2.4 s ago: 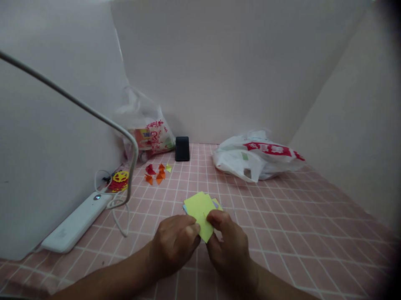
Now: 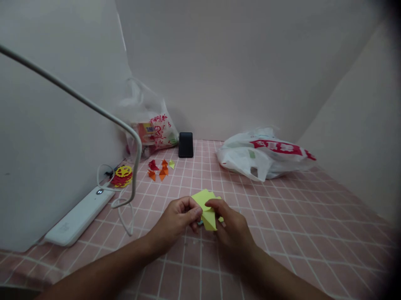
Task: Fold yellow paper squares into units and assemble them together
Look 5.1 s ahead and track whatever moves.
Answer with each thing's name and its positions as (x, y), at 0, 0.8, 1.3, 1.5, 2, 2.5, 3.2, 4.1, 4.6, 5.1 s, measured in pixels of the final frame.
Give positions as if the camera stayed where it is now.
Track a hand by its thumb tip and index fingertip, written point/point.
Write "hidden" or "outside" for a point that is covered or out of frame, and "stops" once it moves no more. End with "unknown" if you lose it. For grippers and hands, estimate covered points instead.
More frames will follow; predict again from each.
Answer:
yellow folded paper square: (209, 219) (207, 209) (207, 204) (203, 205) (201, 206) (203, 209) (203, 208) (206, 209) stops
left hand: (205, 208)/(198, 215) (204, 205)/(201, 210) (204, 207)/(201, 207) (202, 205)/(203, 204) (208, 211)/(204, 209) (207, 212)/(204, 208) (205, 211)/(200, 205) (202, 212)/(201, 212) stops
right hand: (215, 215)/(206, 208) (214, 206)/(213, 199) (211, 206)/(211, 211) (209, 208)/(207, 215) (208, 210)/(208, 220) (211, 206)/(209, 214) (210, 208)/(208, 215) (210, 207)/(210, 215) (209, 209)/(212, 214) (209, 211)/(212, 214)

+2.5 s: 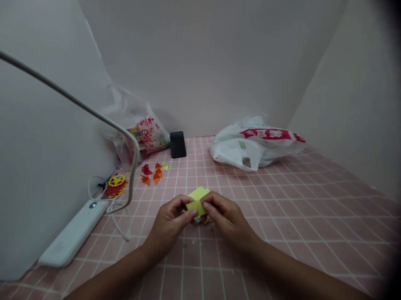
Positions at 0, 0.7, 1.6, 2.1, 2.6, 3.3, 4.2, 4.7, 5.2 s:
left hand: (199, 211)/(197, 207) (198, 211)/(192, 205) (195, 212)/(194, 212) (196, 213)/(195, 214) (196, 214)/(194, 215) (196, 207)/(197, 214) stops
right hand: (203, 204)/(202, 213) (202, 207)/(201, 214) (202, 206)/(203, 214) (201, 208)/(205, 212) (201, 209)/(205, 212) (202, 214)/(202, 218) (200, 214)/(203, 218) stops

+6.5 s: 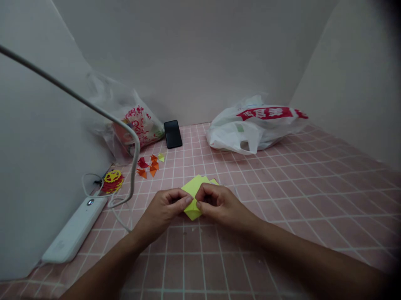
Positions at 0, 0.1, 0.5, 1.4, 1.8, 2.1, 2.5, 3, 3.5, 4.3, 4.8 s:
yellow folded paper square: (192, 207) (192, 207) (193, 207) (191, 204) (192, 205) (192, 205) (192, 204) (190, 203) (191, 205) (194, 199) (195, 199)
left hand: (195, 198)/(194, 205) (195, 198)/(194, 206) (195, 199)/(194, 207) (193, 199)/(191, 205) (194, 199)/(194, 206) (194, 199)/(195, 206) (193, 198)/(191, 205) (188, 195)/(187, 202) (188, 194)/(188, 201) (196, 202)/(192, 195) (193, 199)/(191, 206)

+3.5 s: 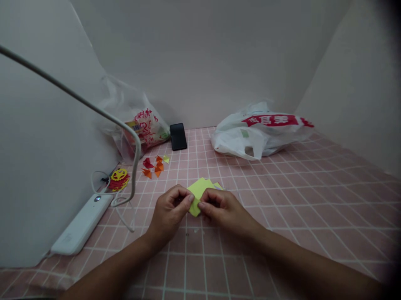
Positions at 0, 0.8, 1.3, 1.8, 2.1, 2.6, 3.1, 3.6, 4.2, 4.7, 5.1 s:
yellow folded paper square: (195, 206) (199, 200) (199, 200) (199, 200) (200, 201) (197, 196) (196, 198) (198, 197) (195, 199) stops
left hand: (193, 195)/(192, 202) (200, 204)/(197, 197) (198, 200)/(196, 207) (203, 203)/(197, 210) (204, 204)/(196, 211) (199, 199)/(191, 206) (195, 196)/(193, 203) (197, 197)/(193, 203) (197, 197)/(193, 204) (197, 196)/(190, 196) (197, 198)/(189, 192)
right hand: (197, 203)/(203, 211) (198, 201)/(202, 209) (199, 200)/(202, 207) (200, 197)/(209, 205) (201, 197)/(210, 207) (198, 196)/(206, 206) (198, 201)/(201, 209) (203, 192)/(206, 201) (198, 201)/(204, 210) (200, 200)/(201, 197) (200, 201)/(199, 196)

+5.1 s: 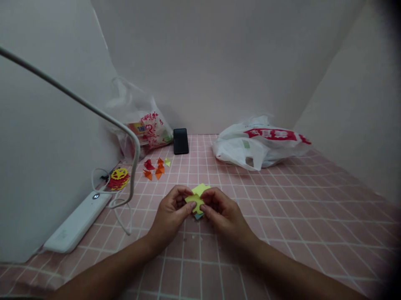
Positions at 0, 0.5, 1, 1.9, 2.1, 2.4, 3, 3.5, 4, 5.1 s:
left hand: (198, 203)/(191, 196) (198, 203)/(197, 201) (195, 198)/(195, 200) (200, 204)/(198, 201) (200, 204)/(199, 203) (199, 205)/(197, 202) (194, 202)/(191, 200) (193, 200)/(194, 204) (200, 205)/(198, 208) (196, 204)/(195, 207)
right hand: (200, 206)/(200, 201) (200, 204)/(200, 205) (198, 208)/(198, 203) (201, 200)/(203, 203) (198, 203)/(201, 204) (200, 202)/(204, 205) (202, 200)/(206, 203) (202, 200)/(206, 203) (200, 204)/(204, 209) (208, 203)/(210, 211)

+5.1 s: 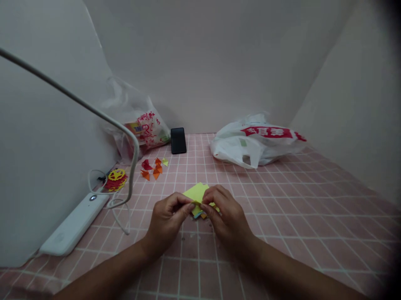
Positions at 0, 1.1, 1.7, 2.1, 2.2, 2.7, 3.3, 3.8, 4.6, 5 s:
left hand: (193, 204)/(192, 207) (188, 198)/(193, 196) (193, 202)/(193, 200) (193, 203)/(192, 201) (192, 203)/(191, 201) (191, 200)/(190, 198) (194, 202)/(191, 198) (195, 202)/(193, 201) (195, 203)/(194, 203) (193, 203)/(192, 198)
right hand: (205, 202)/(207, 210) (202, 195)/(204, 203) (196, 203)/(199, 199) (201, 203)/(201, 201) (202, 204)/(201, 201) (199, 204)/(199, 200) (197, 203)/(200, 202) (196, 202)/(200, 204) (197, 203)/(201, 207) (202, 202)/(206, 210)

